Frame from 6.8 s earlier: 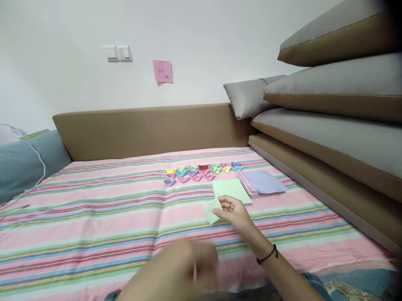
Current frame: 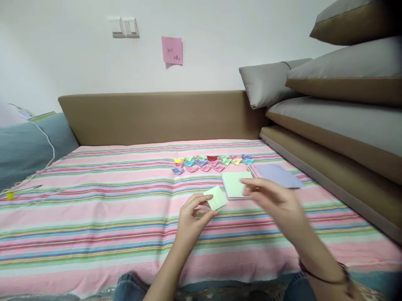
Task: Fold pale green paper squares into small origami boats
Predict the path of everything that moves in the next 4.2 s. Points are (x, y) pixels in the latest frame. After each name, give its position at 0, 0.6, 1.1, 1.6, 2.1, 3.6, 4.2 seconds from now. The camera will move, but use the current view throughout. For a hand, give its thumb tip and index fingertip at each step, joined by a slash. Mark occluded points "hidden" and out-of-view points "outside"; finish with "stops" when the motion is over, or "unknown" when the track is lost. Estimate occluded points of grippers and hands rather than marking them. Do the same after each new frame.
folded pale green paper: (216, 198) (222, 204) (222, 209) (218, 215) (224, 213) (221, 212) (217, 213)
left hand: (217, 212)/(213, 198) (218, 215)/(216, 198) (215, 211)/(217, 209) (223, 222)/(222, 203) (222, 217)/(222, 212) (222, 217)/(226, 213) (221, 215)/(221, 215)
right hand: (240, 198)/(235, 183) (228, 215)/(224, 203) (228, 212)/(222, 208) (223, 212)/(229, 197) (228, 205)/(233, 197) (229, 220)/(222, 202) (226, 220)/(222, 206)

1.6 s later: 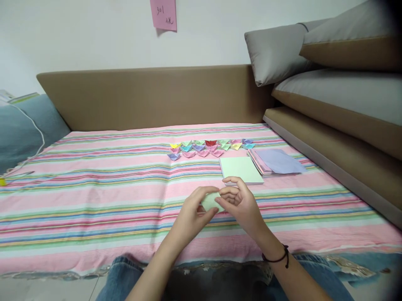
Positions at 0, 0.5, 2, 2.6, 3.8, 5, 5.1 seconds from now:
folded pale green paper: (211, 201) (218, 199) (214, 199) (210, 199) (213, 200) (216, 211) (215, 211)
left hand: (216, 208)/(216, 189) (216, 203)/(216, 198) (215, 204)/(219, 199) (214, 202)/(214, 201) (209, 197)/(208, 186) (214, 202)/(215, 198) (214, 203)/(215, 199)
right hand: (217, 198)/(224, 183) (222, 191)/(228, 183) (222, 207)/(216, 188) (219, 207)/(215, 192) (221, 199)/(220, 200) (217, 200)/(219, 201) (216, 201)/(219, 201)

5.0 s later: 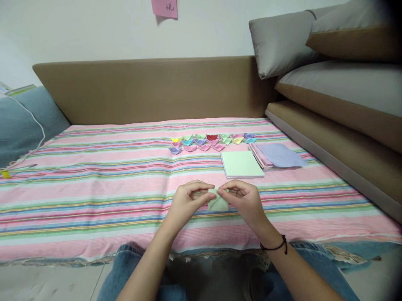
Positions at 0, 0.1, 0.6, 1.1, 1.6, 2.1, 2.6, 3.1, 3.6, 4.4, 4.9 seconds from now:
folded pale green paper: (217, 201) (217, 201) (216, 200) (218, 197) (219, 199) (218, 198) (220, 200) (219, 196) (216, 189) (217, 181) (215, 182)
left hand: (216, 193)/(217, 189) (216, 193)/(216, 190) (213, 191)/(213, 189) (213, 189)/(211, 188) (215, 189)/(213, 189) (213, 189)/(202, 179) (214, 193)/(201, 179) (211, 190)/(198, 180) (208, 186)/(193, 181) (212, 188)/(195, 183) (218, 196)/(207, 185)
right hand: (218, 191)/(221, 192) (218, 192)/(220, 192) (218, 191)/(223, 184) (220, 187)/(219, 189) (222, 187)/(223, 192) (217, 190)/(219, 193) (222, 187)/(221, 196) (217, 191)/(224, 201) (214, 193)/(211, 192) (217, 186)/(219, 194) (219, 185)/(221, 193)

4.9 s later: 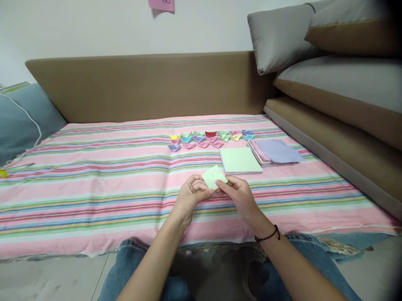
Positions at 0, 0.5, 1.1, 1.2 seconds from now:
left hand: (217, 191)/(206, 181) (212, 184)/(212, 188) stops

